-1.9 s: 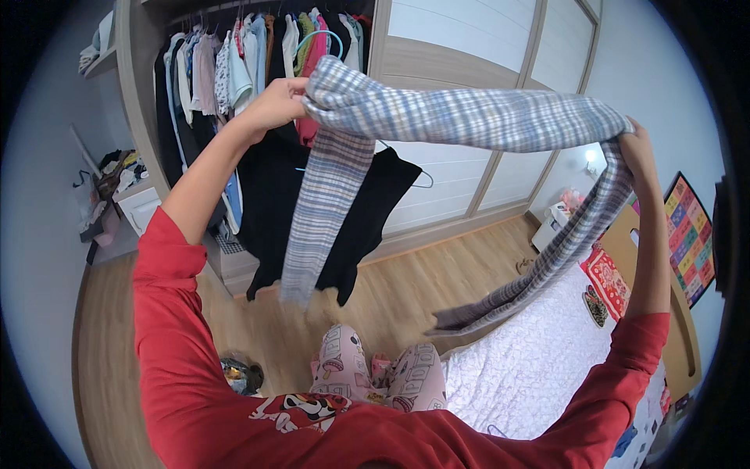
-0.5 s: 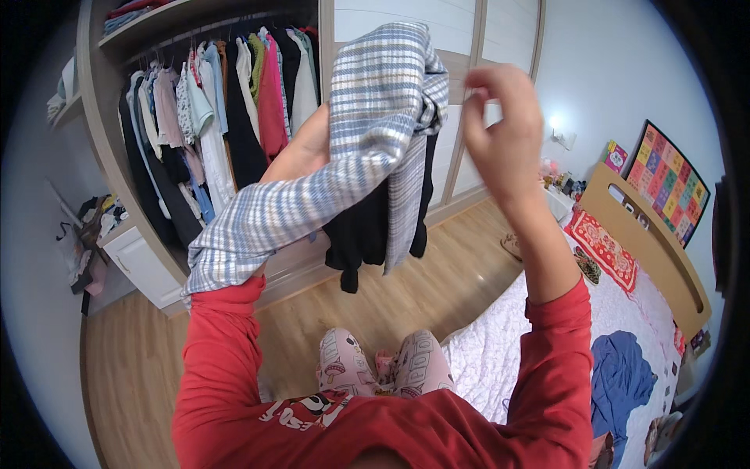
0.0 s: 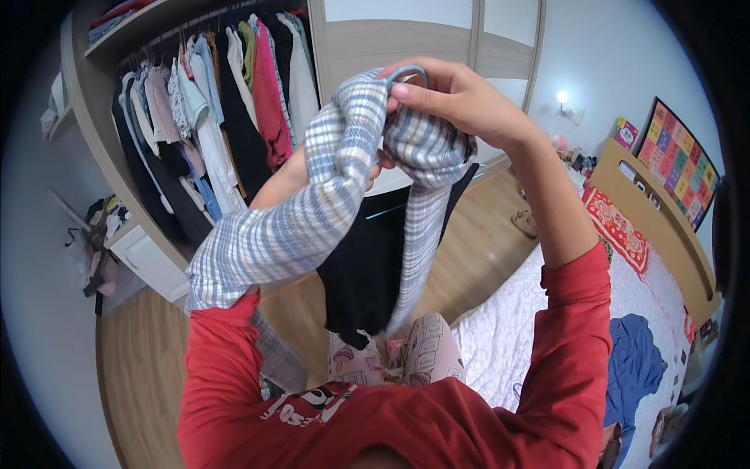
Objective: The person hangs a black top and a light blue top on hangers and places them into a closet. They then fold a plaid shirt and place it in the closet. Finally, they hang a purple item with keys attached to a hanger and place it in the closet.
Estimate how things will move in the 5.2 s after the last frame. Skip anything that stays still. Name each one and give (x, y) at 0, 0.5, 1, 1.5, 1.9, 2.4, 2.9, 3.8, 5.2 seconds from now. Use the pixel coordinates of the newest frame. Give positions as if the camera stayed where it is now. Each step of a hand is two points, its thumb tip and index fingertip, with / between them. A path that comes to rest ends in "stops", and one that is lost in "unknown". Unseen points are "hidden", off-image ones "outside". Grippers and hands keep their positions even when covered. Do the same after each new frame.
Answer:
plaid garment and black top on teal hangers: (387, 164) (386, 174) (420, 140) (460, 140) (482, 141) (482, 143) (480, 156) (420, 208) (440, 206)
left hand: (365, 115)/(385, 128) (342, 96)/(373, 116) (225, 187)/(293, 167) (236, 303)/(247, 288) (267, 339)/(287, 338) (347, 295)/(338, 273) (370, 285)/(375, 285) (393, 50)/(401, 69) (396, 63)/(392, 47)
right hand: (397, 88)/(383, 82) (421, 155)/(417, 139) (488, 62)/(469, 73) unknown

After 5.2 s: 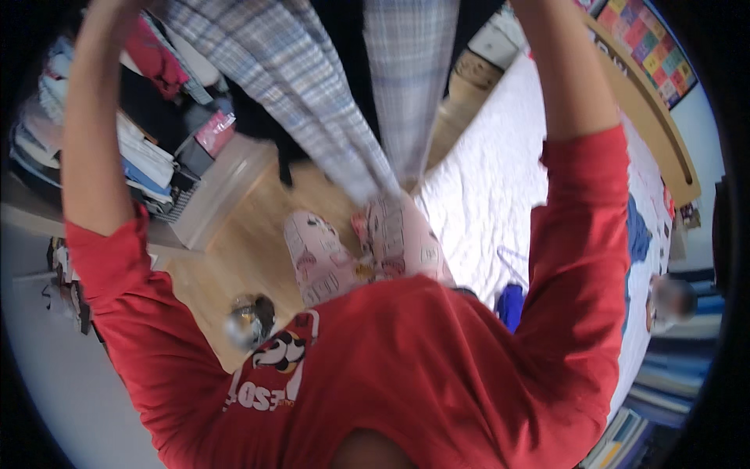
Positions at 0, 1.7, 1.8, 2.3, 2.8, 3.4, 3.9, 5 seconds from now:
plaid garment and black top on teal hangers: (346, 59) (231, 141) (234, 138) (209, 120) (236, 49) (115, 1) (63, 102) (120, 38)
purple wire hanger: hidden (516, 278) (506, 239) (511, 227) (414, 72) hidden hidden hidden
right hand: outside (540, 278)/(538, 278) (526, 251)/(524, 247) (533, 232)/(540, 220) (304, 35)/(295, 19) unknown

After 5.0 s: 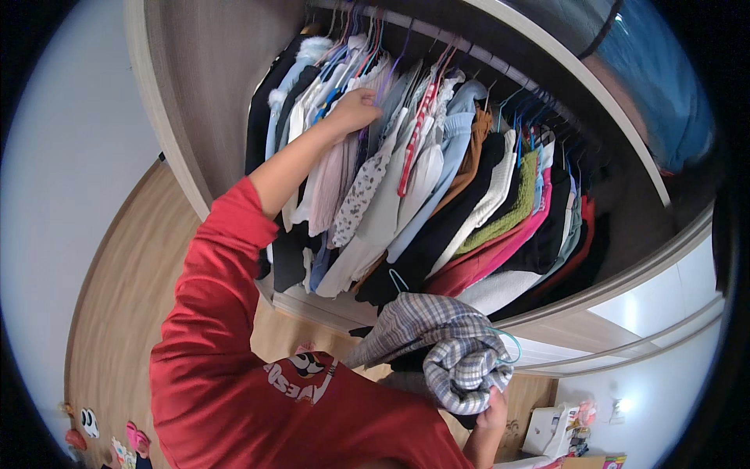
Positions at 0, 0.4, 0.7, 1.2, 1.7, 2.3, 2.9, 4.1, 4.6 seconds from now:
plaid garment and black top on teal hangers: (443, 346) (446, 344) (439, 343) (432, 358) (438, 367) (438, 364) (419, 360) (409, 124) (404, 151)
light blue top: (451, 152) (451, 152) (451, 152) (451, 152) (451, 152) (425, 169) (439, 185) (422, 175) (422, 175)
pale top with red gingham collar: (408, 158) (408, 158) (420, 174) (404, 173) (336, 117) stops
left hand: (374, 110)/(377, 99) (377, 105)/(383, 89) (411, 145)/(412, 122) (423, 116)/(414, 86) (408, 123)/(433, 123) (468, 139)/(440, 101) (472, 140)/(468, 128) (392, 122)/(400, 127) (395, 162)/(398, 163)
right hand: (490, 391)/(485, 363) (488, 392)/(489, 368) (479, 391)/(482, 366) (470, 397)/(465, 373) (468, 406)/(468, 387) (465, 403)/(468, 385) (453, 389)/(455, 366) (438, 63)/(460, 72) (433, 109)/(424, 113)

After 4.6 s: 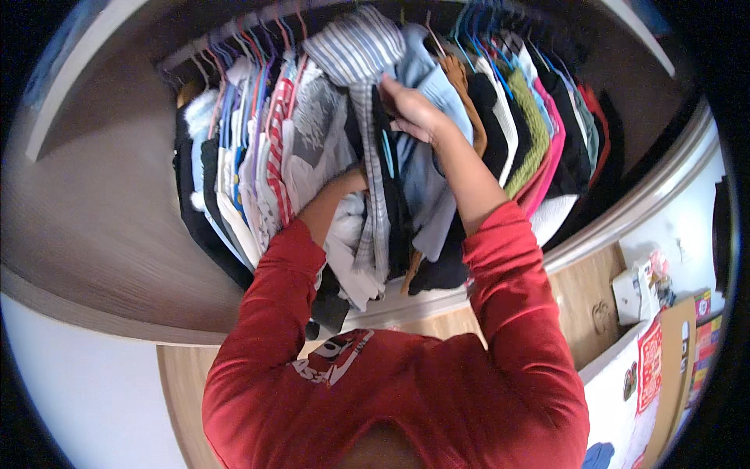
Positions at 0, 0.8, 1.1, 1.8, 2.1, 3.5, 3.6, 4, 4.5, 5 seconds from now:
plaid garment and black top on teal hangers: (373, 135) (325, 126) stops
purple wire hanger: hidden (542, 459) (542, 459) (542, 459) (542, 459) (540, 455) (545, 450) (545, 462) (540, 425) (556, 445)
purple plush keychain with black chain: hidden outside outside outside outside outside outside outside outside (588, 435)
left hand: (372, 153)/(374, 149) (359, 205)/(356, 201) (391, 284)/(387, 282) (605, 442)/(599, 450) unknown
right hand: (383, 79)/(373, 87) (522, 354)/(517, 352) (522, 391)/(519, 387) (483, 468)/(480, 466) outside (520, 465)/(519, 466) (520, 461)/(518, 461) outside outside (582, 445)/(585, 437)

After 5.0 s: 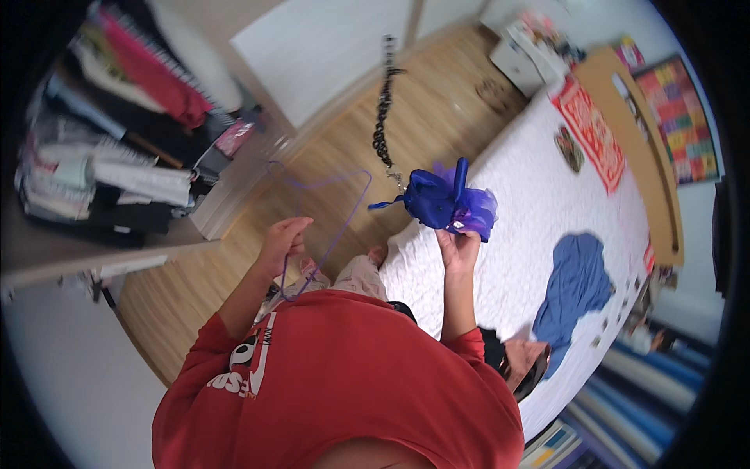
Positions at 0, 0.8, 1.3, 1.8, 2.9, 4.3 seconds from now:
purple wire hanger: (319, 223) (105, 273) (89, 236) (104, 184) (72, 210) (59, 104)
purple plush keychain with black chain: (448, 202) (143, 226) (122, 224) (132, 236) (106, 205) (81, 151)
left hand: (303, 221)/(310, 221) (141, 262)/(143, 258) (128, 229)/(133, 224) (150, 240)/(145, 235) (108, 206)/(111, 215) (54, 99)/(63, 105)
right hand: (460, 223)/(460, 208) (198, 216)/(196, 195) (219, 161)/(214, 148) (131, 144)/(127, 146) (102, 161)/(89, 147) (87, 109)/(96, 127)

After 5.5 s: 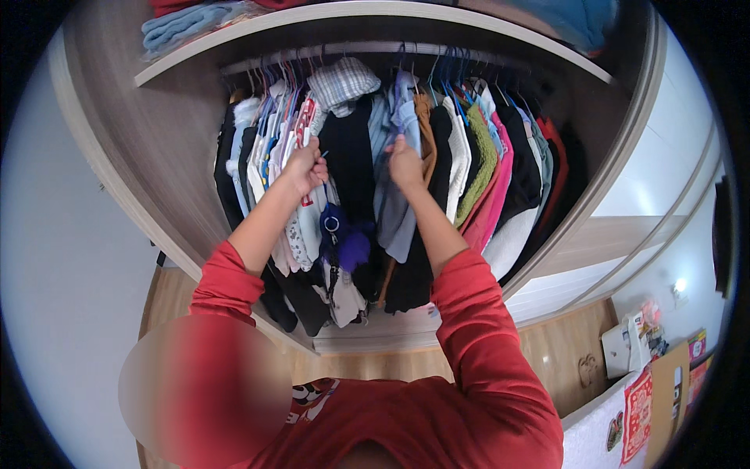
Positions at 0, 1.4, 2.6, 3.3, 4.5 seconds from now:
purple plush keychain with black chain: (342, 240) (403, 273) (470, 318) (459, 344) (442, 348)
pale top with red gingham collar: (305, 147) (347, 223) stops
left hand: (316, 138)/(316, 154) (484, 132)/(485, 132) (484, 311)/(487, 288) (470, 327)/(473, 314) (438, 330)/(441, 326)
right hand: (403, 134)/(390, 152) (420, 283)/(431, 209) (501, 304)/(503, 294) (496, 328)/(489, 314) (510, 330)/(483, 316)

